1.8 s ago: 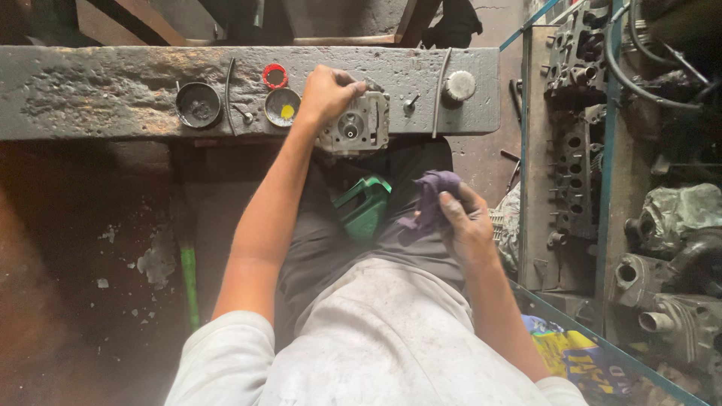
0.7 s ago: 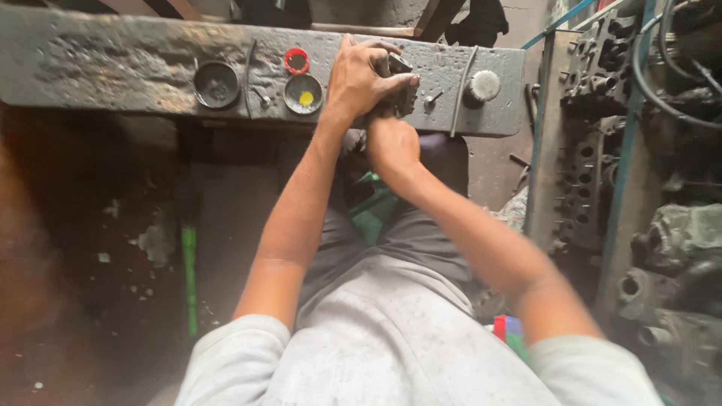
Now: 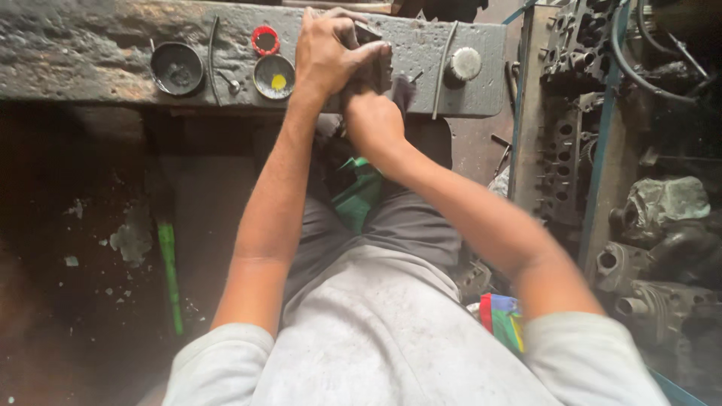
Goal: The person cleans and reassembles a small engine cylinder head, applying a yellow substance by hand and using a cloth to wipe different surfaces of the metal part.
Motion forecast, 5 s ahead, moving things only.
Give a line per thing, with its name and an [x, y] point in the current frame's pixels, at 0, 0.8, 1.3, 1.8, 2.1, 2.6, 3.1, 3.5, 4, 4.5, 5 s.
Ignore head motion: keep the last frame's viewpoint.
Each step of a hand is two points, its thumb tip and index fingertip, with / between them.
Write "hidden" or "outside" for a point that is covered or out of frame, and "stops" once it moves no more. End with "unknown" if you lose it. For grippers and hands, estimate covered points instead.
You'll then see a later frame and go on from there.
small metal cylinder head: [367, 65] [367, 74] [362, 65] [355, 59] [351, 59] [354, 57] [353, 55] [360, 60] [363, 64] [371, 61] [376, 115]
purple cloth: [363, 92] [411, 147] [359, 160] [381, 150] [360, 138] [348, 85] [340, 112] [334, 121] [337, 115] [336, 115] [394, 162]
left hand: [381, 50]/[343, 55] [384, 64]/[350, 68] [399, 88]/[389, 75] [377, 21]/[346, 5] [378, 26]/[356, 9] [378, 16]/[352, 9] [380, 28]/[355, 15] [386, 31]/[362, 12] [388, 41]/[366, 23] [391, 37]/[373, 25] [351, 60]/[354, 60]
right hand: [348, 112]/[352, 108] [361, 125]/[362, 113] [364, 132]/[355, 127] [388, 149]/[379, 134] [366, 140]/[365, 129] [356, 98]/[350, 79] [354, 106]/[347, 101] [358, 100]/[353, 84] [346, 94]/[342, 92] [358, 94]/[357, 87] [400, 160]/[389, 129]

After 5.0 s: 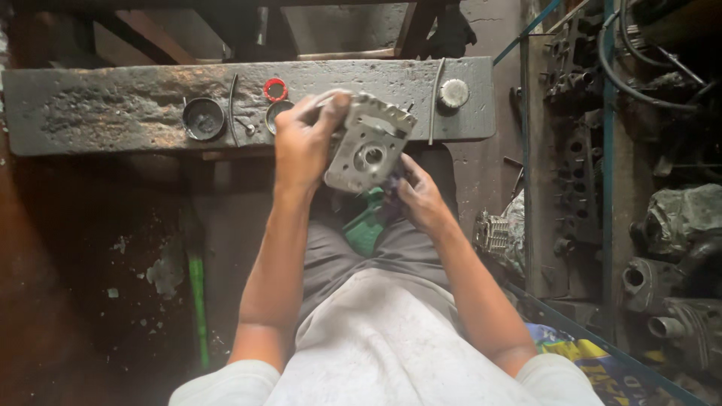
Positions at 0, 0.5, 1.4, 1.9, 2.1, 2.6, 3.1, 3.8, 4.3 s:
small metal cylinder head: [368, 144] [344, 224] [334, 270] [323, 293] [324, 294] [330, 291] [330, 273] [328, 219] [353, 182]
left hand: [341, 100]/[346, 100] [248, 231]/[279, 175] [284, 303]/[233, 237] [281, 371]/[241, 271] [271, 342]/[238, 268] [242, 306]/[252, 234] [253, 291]/[259, 230] [258, 245]/[279, 189] [344, 173]/[327, 157]
right hand: [398, 183]/[388, 156] [428, 262]/[393, 214] [418, 262]/[364, 251] [407, 276]/[365, 265] [414, 279]/[372, 260] [424, 325]/[368, 267] [413, 302]/[363, 258] [387, 239]/[375, 218] [392, 191]/[376, 171]

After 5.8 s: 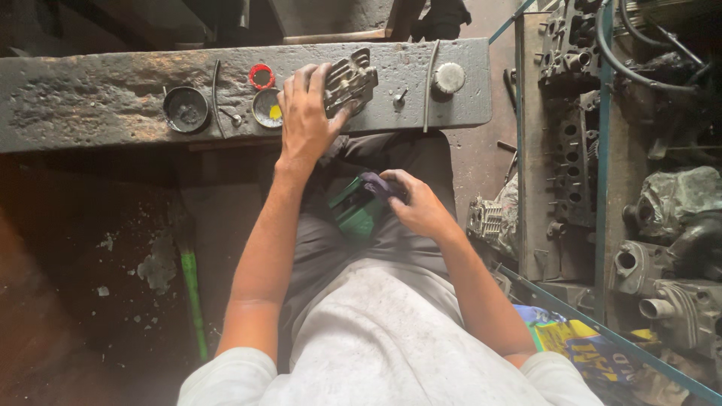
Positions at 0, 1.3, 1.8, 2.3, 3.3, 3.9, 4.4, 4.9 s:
small metal cylinder head: [347, 86] [337, 93] [337, 93] [337, 93] [337, 93] [337, 93] [336, 85] [332, 92]
purple cloth: [381, 186] [375, 203] [350, 182] [313, 182] [308, 199] [378, 182] [345, 145] [342, 139]
left hand: [349, 111]/[328, 63] [366, 194]/[363, 159] [313, 167]/[324, 153] [278, 163]/[309, 156] [273, 171]/[271, 160] [357, 151]/[338, 99] [363, 62]/[342, 35] [357, 66]/[340, 42]
right hand: [392, 201]/[382, 179] [379, 196]/[373, 168] [383, 201]/[378, 162] [352, 208]/[349, 174] [339, 222]/[337, 210] [394, 161]/[384, 157] [355, 102]/[350, 95] [341, 97]/[340, 95]

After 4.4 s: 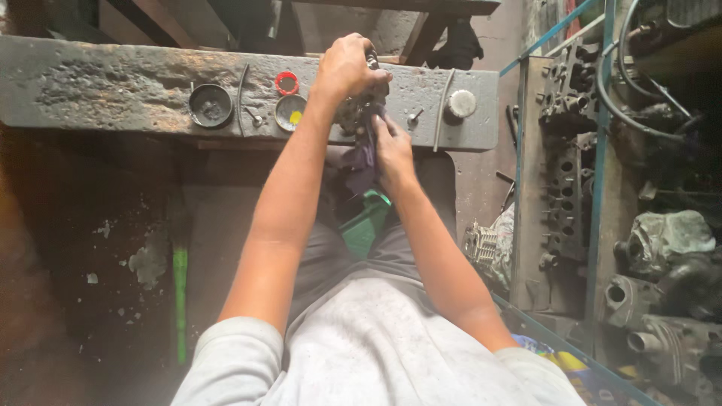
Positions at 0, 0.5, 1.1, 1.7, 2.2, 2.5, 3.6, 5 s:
purple cloth: [363, 156] [360, 150] [355, 149] [406, 127] [360, 144] [409, 137] [414, 124] [416, 129]
left hand: [388, 81]/[371, 55] [383, 83]/[369, 60] [379, 84]/[364, 61] [381, 82]/[363, 53] [379, 79]/[362, 51] [379, 84]/[367, 62] [387, 90]/[385, 64] [394, 93]/[391, 68]
right hand: [378, 117]/[373, 110] [363, 111]/[362, 109] [355, 111]/[351, 114] [357, 126]/[364, 117] [360, 117]/[363, 120] [356, 114]/[362, 113] [364, 126]/[361, 124] [363, 127]/[360, 127]

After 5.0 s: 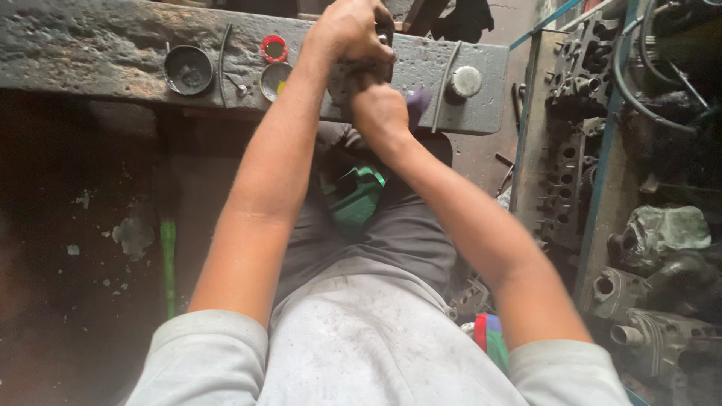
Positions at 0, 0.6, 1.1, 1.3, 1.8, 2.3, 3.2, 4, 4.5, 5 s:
purple cloth: [415, 106] [353, 112] [368, 109] [360, 123] [379, 137] [411, 113] [362, 142] [363, 127] [366, 116] [421, 113]
left hand: [393, 63]/[391, 34] [373, 28]/[343, 16] [377, 35]/[359, 5] [380, 36]/[358, 7] [382, 40]/[369, 11] [382, 41]/[368, 9] [383, 57]/[378, 26] [380, 49]/[368, 22] [379, 51]/[366, 21] [373, 63]/[370, 30]
right hand: [357, 100]/[353, 100] [362, 81]/[356, 83] [363, 73]/[356, 77] [364, 86]/[364, 86] [379, 90]/[372, 96] [354, 82]/[358, 79] [360, 105]/[349, 94] [368, 83]/[371, 78] [351, 83]/[355, 88] [348, 107]/[354, 102]

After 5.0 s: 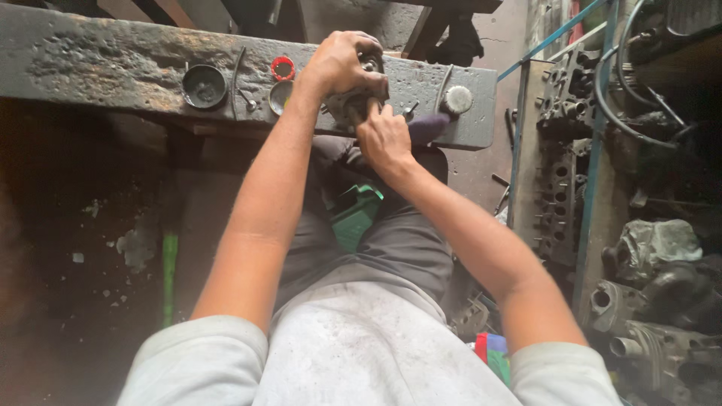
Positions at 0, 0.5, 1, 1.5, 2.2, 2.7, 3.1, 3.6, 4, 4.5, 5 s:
small metal cylinder head: [357, 92] [356, 86] [356, 88] [349, 97] [360, 203] [356, 238] [359, 241] [350, 239] [346, 244] [347, 254] [348, 258]
purple cloth: [425, 127] [393, 154] [481, 109] stops
left hand: [381, 83]/[379, 54] [377, 75]/[363, 45] [377, 83]/[358, 47] [370, 91]/[340, 70] [297, 159]/[318, 145] [263, 234]/[277, 177] [257, 211]/[300, 188] [249, 218]/[280, 210] [263, 255]/[259, 208] [274, 226]/[270, 201] [272, 242]/[298, 190]
right hand: [355, 123]/[361, 119] [396, 130]/[392, 130] [483, 101]/[489, 91] [448, 134]/[450, 131] [403, 258]/[426, 192] [434, 275]/[424, 202] [438, 293]/[435, 215] [435, 257]/[417, 203] [430, 247]/[402, 198] [427, 288]/[422, 214] [408, 328]/[434, 236]

